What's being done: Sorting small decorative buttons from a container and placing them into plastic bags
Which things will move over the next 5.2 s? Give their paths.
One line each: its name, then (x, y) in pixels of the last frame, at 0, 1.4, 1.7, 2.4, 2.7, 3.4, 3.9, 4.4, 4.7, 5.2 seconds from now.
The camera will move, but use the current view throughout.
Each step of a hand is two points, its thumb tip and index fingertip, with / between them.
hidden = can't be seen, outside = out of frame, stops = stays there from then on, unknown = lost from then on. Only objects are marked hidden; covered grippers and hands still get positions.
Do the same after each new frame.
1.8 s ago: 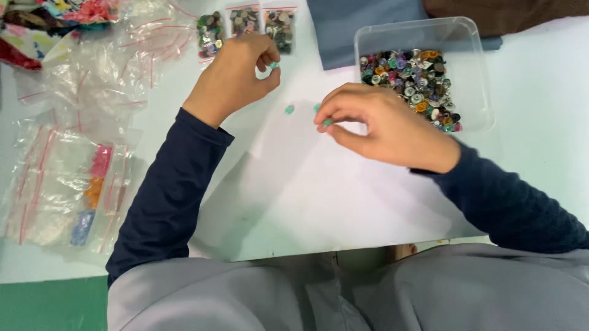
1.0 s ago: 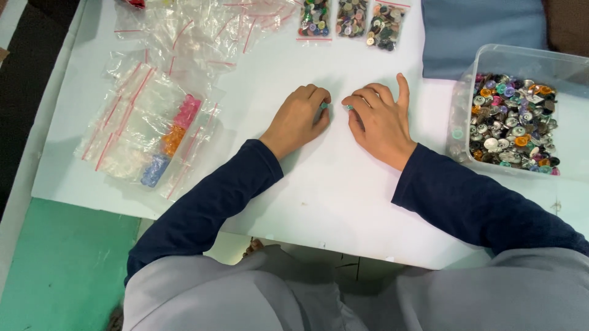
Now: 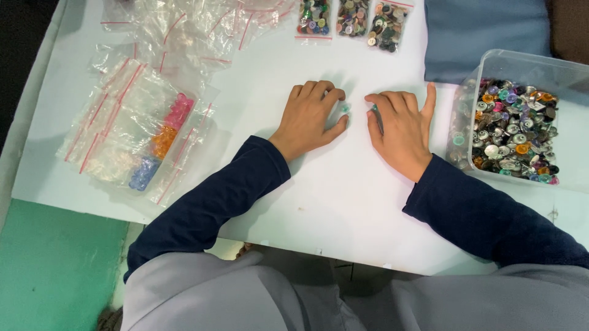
teal button: (374, 108) (349, 106) stops
teal button: hidden hidden hidden hidden hidden hidden hidden outside (586, 89) (575, 90)
handful of mixed buttons: hidden hidden hidden (535, 119) (561, 104) (568, 105) (576, 101) (581, 109) (576, 109) (574, 106)
left hand: (344, 116)/(342, 98) (462, 165)/(507, 117) (470, 158)/(490, 111) (522, 126)/(519, 105) (538, 106)/(545, 94) (566, 91)/(553, 96) (545, 113)/outside (546, 119)/(551, 107) (544, 116)/(551, 106) (556, 111)/(556, 101)
right hand: (370, 111)/(369, 99) (495, 179)/(520, 95) (481, 172)/(509, 108) (522, 137)/(531, 119) (539, 126)/(547, 96) (584, 112)/(566, 91) outside/(574, 72) outside/(573, 72) (588, 94)/(579, 76) (581, 90)/(568, 84)

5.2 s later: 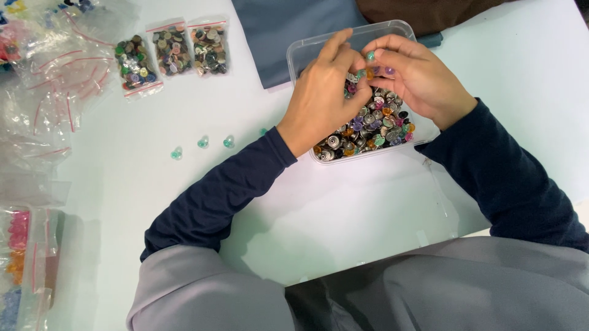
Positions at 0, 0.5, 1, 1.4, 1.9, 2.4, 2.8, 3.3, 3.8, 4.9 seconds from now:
teal button: (360, 74) (337, 64) (228, 155) (231, 153) (231, 151) (236, 145) (237, 148) stops
teal button: (370, 56) (306, 122) (247, 182) (261, 151) (260, 151) (264, 141) (263, 142) (246, 157) hidden hidden
left hand: (360, 82)/(356, 74) (337, 76)/(336, 62) (228, 165)/(222, 156) (230, 158)/(227, 152) (234, 160)/(227, 139) (235, 154)/(231, 135) (237, 157)/(234, 136) (218, 127)/(206, 102) (333, 134)/(339, 118) (344, 123)/(335, 115)
right hand: (373, 54)/(363, 52) (359, 71)/(348, 72) (249, 184)/(242, 181) (266, 155)/(259, 152) (261, 157)/(244, 138) (262, 145)/(249, 133) (273, 146)/(249, 133) (269, 178)/(246, 144) (357, 151)/(338, 125) (360, 120)/(353, 95)

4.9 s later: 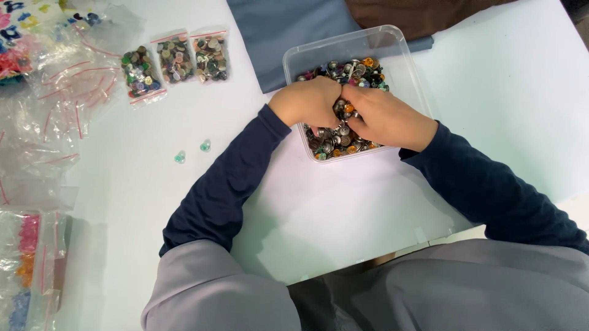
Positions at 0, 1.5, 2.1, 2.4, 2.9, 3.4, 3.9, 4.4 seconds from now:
teal button: hidden hidden hidden hidden hidden hidden (358, 65) (251, 149)
left hand: (337, 125)/(329, 118) (321, 89)/(328, 91) (324, 97)/(334, 101) (323, 96)/(331, 94) (324, 98)/(332, 98) (332, 92)/(330, 96) (346, 59)/(324, 76) (174, 110)/(181, 86)
right hand: (352, 121)/(345, 98) (353, 91)/(349, 79) (358, 100)/(355, 85) (363, 94)/(357, 87) (365, 99)/(358, 94) (361, 91)/(358, 85) (361, 72)/(361, 64) (242, 162)/(237, 153)

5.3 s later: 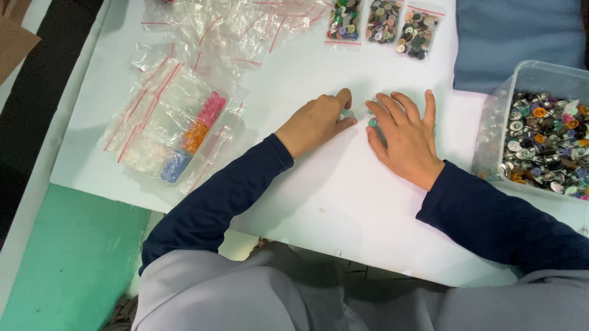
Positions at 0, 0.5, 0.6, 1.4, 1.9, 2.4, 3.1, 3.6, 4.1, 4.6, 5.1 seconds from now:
teal button: (346, 114) (345, 129) (345, 126) (347, 121) (344, 117) stops
handful of mixed buttons: hidden hidden hidden hidden hidden hidden (586, 126) outside outside outside outside
left hand: (349, 120)/(345, 109) (348, 138)/(349, 104) (346, 133)/(351, 112) (350, 127)/(359, 111) (533, 142)/(562, 122) (493, 171)/(518, 131) (569, 145)/(579, 121) (584, 96)/outside outside (577, 107)/outside (585, 101)/outside
right hand: (368, 126)/(369, 104) (370, 126)/(366, 115) (372, 126)/(367, 119) (391, 132)/(381, 116) outside (506, 179)/(536, 118) (560, 145)/(581, 116) outside outside outside outside

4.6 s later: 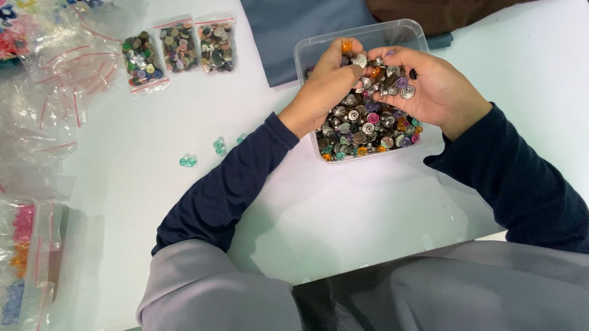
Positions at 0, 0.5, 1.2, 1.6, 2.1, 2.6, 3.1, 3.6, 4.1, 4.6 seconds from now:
teal button: hidden hidden hidden hidden hidden hidden hidden hidden (151, 170) (165, 178)
teal button: hidden hidden hidden hidden (380, 71) (384, 64) (296, 106) (212, 145) (131, 183) (153, 186)
left hand: (361, 71)/(364, 52) (361, 66)/(370, 52) (373, 69)/(379, 60) (371, 60)/(378, 54) (373, 41)/(375, 50) (381, 36)/(380, 60) (349, 34)/(356, 27) (200, 82)/(196, 69) (151, 173)/(140, 173) (161, 189)/(148, 175)
right hand: (384, 59)/(367, 55) (386, 92)/(363, 54) (375, 74)/(371, 60) (374, 66)/(369, 60) (376, 49)/(368, 71) (383, 46)/(375, 65) (360, 60)/(370, 69) (221, 105)/(235, 97) (159, 171)/(148, 164) (171, 180)/(162, 171)

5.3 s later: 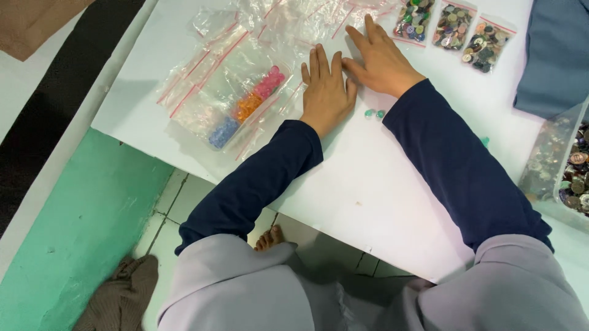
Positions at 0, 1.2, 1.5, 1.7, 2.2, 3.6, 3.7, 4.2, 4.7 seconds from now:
small clear zip bag: hidden (382, 56) (419, 44) (441, 59) (456, 53) (410, 106) (412, 106) (410, 100) (403, 52)
left hand: (349, 79)/(339, 53) (363, 95)/(365, 72) (384, 72)/(375, 46) (420, 65)/(419, 36) (467, 71)/(441, 79) (452, 69)/(454, 114) (453, 79)/(452, 115) (446, 69)/(452, 95) (412, 22)/(425, 36)
right hand: (344, 60)/(349, 27) (395, 75)/(395, 63) (450, 53)/(463, 37) (484, 67)/(492, 49) (494, 78)/(497, 61) (454, 86)/(449, 82) (453, 88)/(448, 84) (451, 97)/(448, 91) (414, 112)/(407, 102)

